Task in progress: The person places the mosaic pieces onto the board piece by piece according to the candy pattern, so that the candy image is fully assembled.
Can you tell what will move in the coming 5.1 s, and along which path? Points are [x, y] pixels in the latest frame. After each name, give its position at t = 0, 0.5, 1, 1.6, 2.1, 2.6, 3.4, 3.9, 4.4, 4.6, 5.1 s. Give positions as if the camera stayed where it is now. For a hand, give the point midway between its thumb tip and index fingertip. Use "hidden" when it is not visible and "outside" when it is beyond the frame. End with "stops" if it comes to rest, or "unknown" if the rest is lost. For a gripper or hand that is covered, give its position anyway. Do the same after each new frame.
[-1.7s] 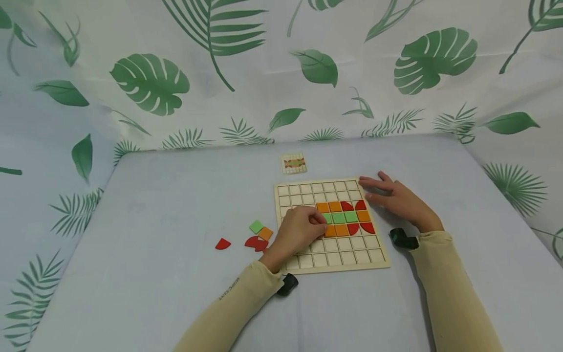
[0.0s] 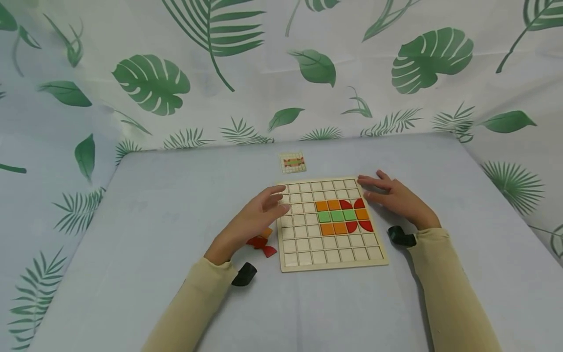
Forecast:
red quarter-circle tile: [223, 242] [223, 242] [223, 242] [226, 228] [226, 219] [227, 215] [240, 201] [257, 169] [277, 167] [289, 177] [304, 198]
left hand: [297, 196] [267, 197] [250, 212] [237, 227] [236, 222] [239, 216] [249, 200] [263, 168] [282, 166] [295, 175] [311, 195]

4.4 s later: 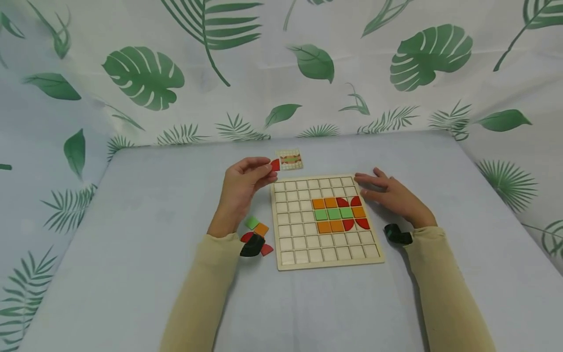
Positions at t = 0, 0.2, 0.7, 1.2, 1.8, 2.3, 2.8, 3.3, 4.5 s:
red quarter-circle tile: [274, 165] [286, 175] [301, 197] [305, 204] stops
left hand: [279, 164] [292, 173] [308, 193] [313, 201] [317, 203] [316, 203] [316, 200] [295, 187] [262, 240]

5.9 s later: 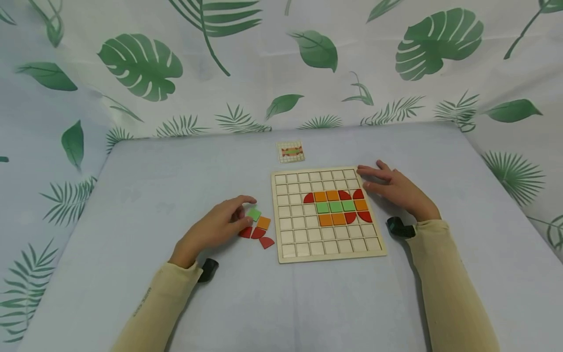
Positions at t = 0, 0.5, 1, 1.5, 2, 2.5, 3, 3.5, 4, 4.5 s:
green square tile: [253, 214] [250, 216] [252, 199] [275, 167] [297, 183] [306, 200] [309, 207] stops
left hand: [263, 215] [258, 217] [261, 201] [281, 168] [303, 183] [312, 199] [315, 204] [315, 205] [315, 204] [313, 199]

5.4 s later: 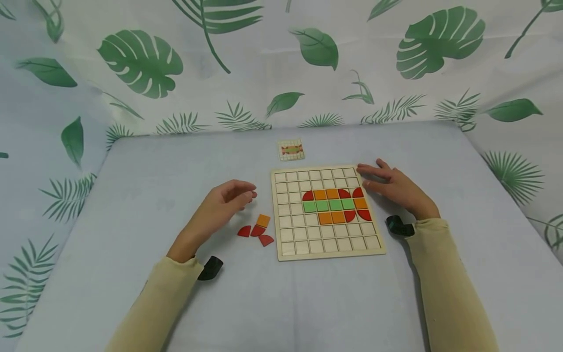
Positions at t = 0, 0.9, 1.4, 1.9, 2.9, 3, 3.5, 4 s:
red quarter-circle tile: [245, 231] [244, 229] [241, 222] [246, 218] [291, 198] [295, 197] [308, 208] [312, 217]
left hand: [264, 192] [257, 230] [255, 224] [253, 213] [294, 195] [297, 195] [312, 204] [318, 213]

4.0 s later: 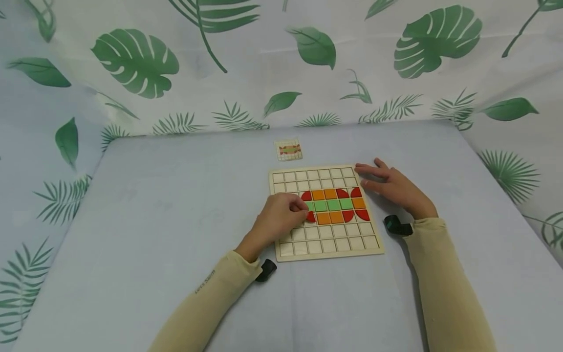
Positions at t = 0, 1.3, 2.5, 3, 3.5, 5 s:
red quarter-circle tile: [255, 231] [255, 231] [255, 231] [256, 231] [256, 231] [259, 203]
left hand: [316, 213] [318, 213] [265, 204] [265, 235] [264, 233] [269, 203]

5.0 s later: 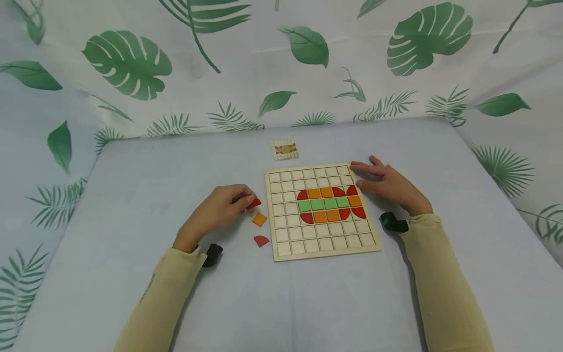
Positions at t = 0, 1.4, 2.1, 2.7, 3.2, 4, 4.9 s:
red quarter-circle tile: [254, 203] [288, 193] stops
left hand: [265, 203] [297, 191] [299, 193] [301, 196] [303, 197] [269, 214] [267, 213]

